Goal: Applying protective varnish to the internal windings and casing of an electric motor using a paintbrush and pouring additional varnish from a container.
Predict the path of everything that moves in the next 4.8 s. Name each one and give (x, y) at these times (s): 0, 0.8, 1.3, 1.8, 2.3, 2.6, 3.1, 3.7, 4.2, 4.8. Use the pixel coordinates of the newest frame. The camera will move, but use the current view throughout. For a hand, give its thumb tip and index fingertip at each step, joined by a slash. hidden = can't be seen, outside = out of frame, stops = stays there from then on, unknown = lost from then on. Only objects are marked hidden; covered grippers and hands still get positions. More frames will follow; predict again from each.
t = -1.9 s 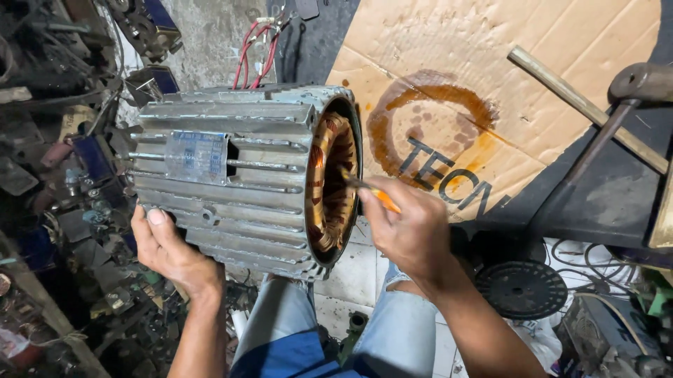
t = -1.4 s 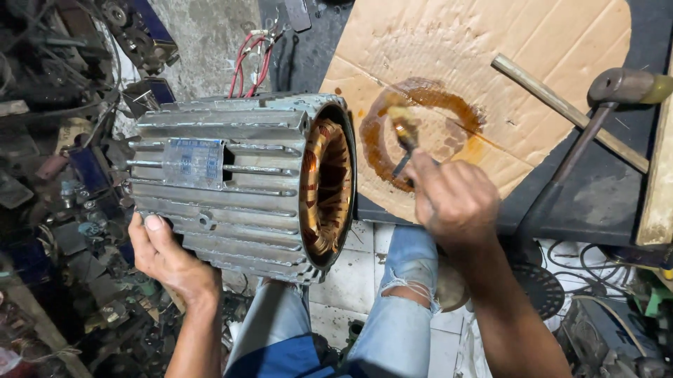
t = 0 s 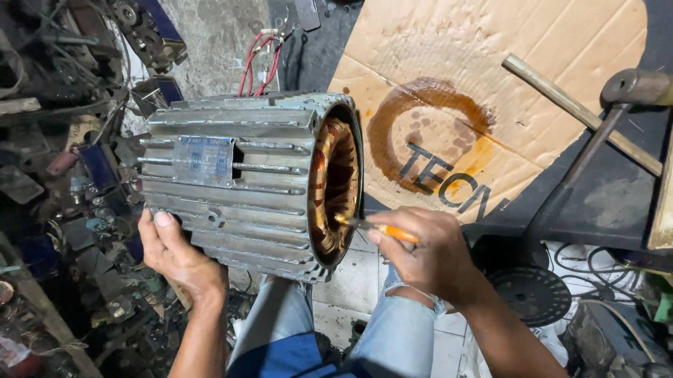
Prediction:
gray finned electric motor: (252, 185) (251, 186) (249, 183) (245, 186) (243, 186) (238, 184) (246, 186) (221, 197) (219, 190) (223, 182)
orange-handled paintbrush: (376, 228) (434, 199) (404, 186) (484, 180) (412, 200) (550, 186) (511, 204) (353, 238) (325, 194) (310, 158)
left hand: (161, 209)/(145, 206) (164, 217)/(151, 208) (162, 218)/(150, 203) (159, 219)/(148, 204) (159, 219)/(147, 201) (154, 221)/(145, 201) (162, 219)/(151, 204) (154, 216)/(127, 204) (185, 207)/(169, 211) (185, 201)/(178, 198)
right hand: (370, 233)/(362, 221) (442, 200)/(441, 188) (411, 195)/(409, 186) (508, 196)/(509, 182) (422, 209)/(421, 198) (527, 234)/(542, 220) (499, 218)/(508, 214) (313, 249)/(326, 211) (274, 214)/(311, 197) (261, 189)/(313, 202)

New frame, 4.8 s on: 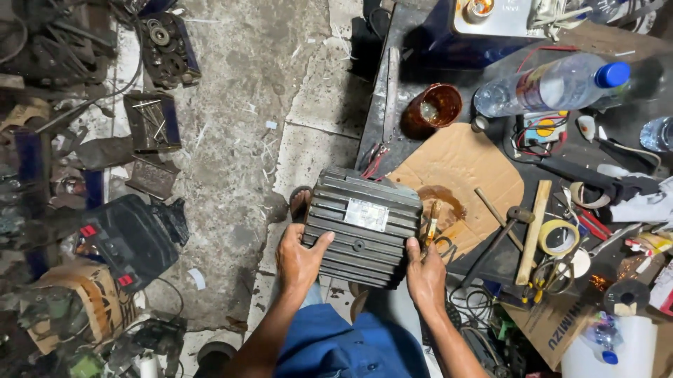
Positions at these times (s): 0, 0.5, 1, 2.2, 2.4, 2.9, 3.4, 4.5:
gray finned electric motor: (363, 228) (361, 228) (367, 235) (436, 252) (439, 250) (437, 254) (472, 238) (461, 237)
orange-handled paintbrush: (431, 228) (428, 224) (441, 226) (521, 249) (523, 244) (511, 237) (541, 267) (557, 280)
left hand: (330, 234)/(305, 230) (335, 234)/(307, 230) (342, 235)/(314, 239) (417, 274)/(384, 277) (412, 268)/(389, 267) (403, 246)/(381, 257) (466, 216)/(431, 210) (301, 214)/(294, 225)
right hand: (414, 239)/(413, 247) (410, 235)/(407, 244) (423, 234)/(417, 237) (495, 254)/(506, 262) (498, 251)/(517, 267) (495, 249)/(490, 253) (526, 264)/(509, 272) (529, 270)/(561, 291)

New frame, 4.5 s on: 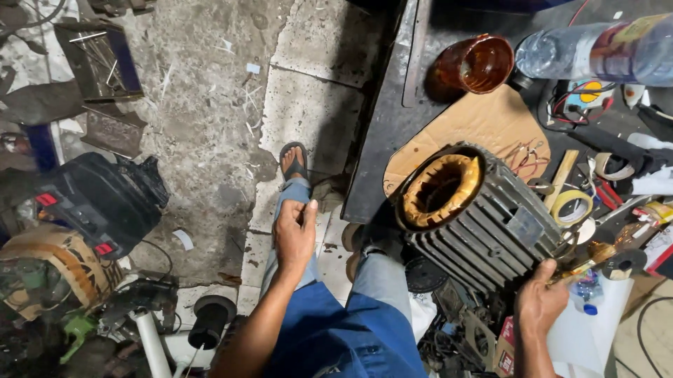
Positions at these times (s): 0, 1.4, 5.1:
gray finned electric motor: (478, 218) (498, 232) hidden
orange-handled paintbrush: (578, 269) (561, 254) hidden
left hand: (313, 204)/(304, 215) (469, 229)/(453, 209) (256, 138)/(253, 137)
right hand: (554, 260)/(578, 277) (543, 256)/(537, 265) unknown

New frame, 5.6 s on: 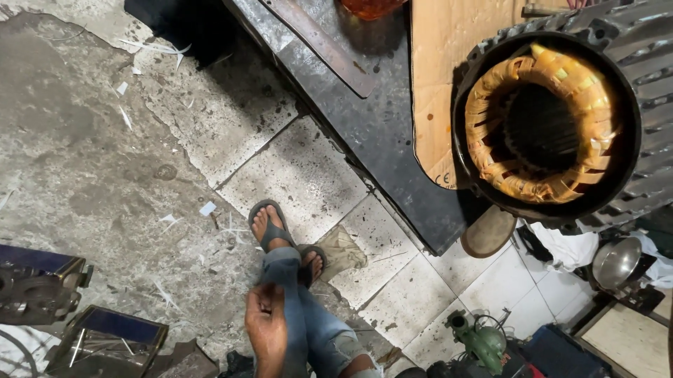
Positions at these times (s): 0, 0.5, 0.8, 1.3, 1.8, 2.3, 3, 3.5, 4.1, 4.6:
gray finned electric motor: hidden (585, 118) (605, 123) (604, 121) (609, 122) (601, 123) (610, 121) stops
left hand: (277, 288)/(274, 289) (273, 290)/(271, 290) (290, 284)/(285, 284) (303, 282)/(298, 282) (316, 273)/(306, 268) outside unknown

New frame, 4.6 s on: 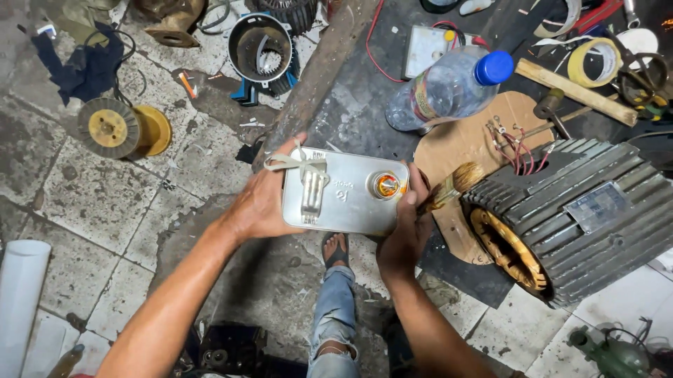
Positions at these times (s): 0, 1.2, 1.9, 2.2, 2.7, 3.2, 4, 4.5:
orange-handled paintbrush: (444, 192) (507, 340) (516, 348) (516, 352) (516, 352) (514, 352) (509, 337) (491, 319)
blue and silver varnish can: (345, 193) (292, 209) (294, 204) (290, 204) (298, 201) (303, 199) (323, 212) (317, 178)
left hand: (322, 236)/(304, 139) (363, 274)/(412, 184) (370, 265)/(428, 179) (366, 261)/(426, 175) (374, 254)/(434, 173) (376, 251)/(436, 170) (365, 268)/(408, 169) (291, 182)/(287, 161)
right hand: (411, 196)/(412, 166) (490, 343)/(478, 320) (501, 354)/(485, 328) (500, 355)/(487, 328) (500, 356)/(487, 329) (499, 355)/(487, 328) (495, 343)/(479, 319) (473, 320)/(467, 305)

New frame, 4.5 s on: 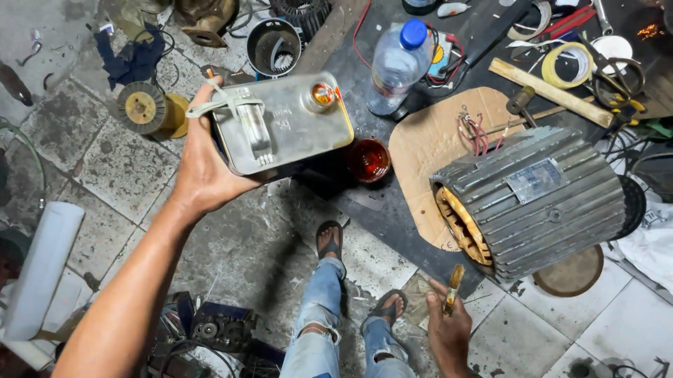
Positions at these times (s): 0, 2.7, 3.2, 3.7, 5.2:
orange-handled paintbrush: (451, 294) (445, 321) (423, 283) (398, 321) hidden
blue and silver varnish can: (280, 126) (311, 89) stops
plastic bottle with green label: (421, 5) hidden (323, 284) (372, 279) (364, 251)
light blue bottle cap: hidden hidden (316, 225) (395, 282) (347, 224)
right hand: (432, 293)/(432, 282) (426, 307)/(425, 310) (345, 312)/(392, 227) (357, 312)/(377, 265) (351, 257)/(362, 247)

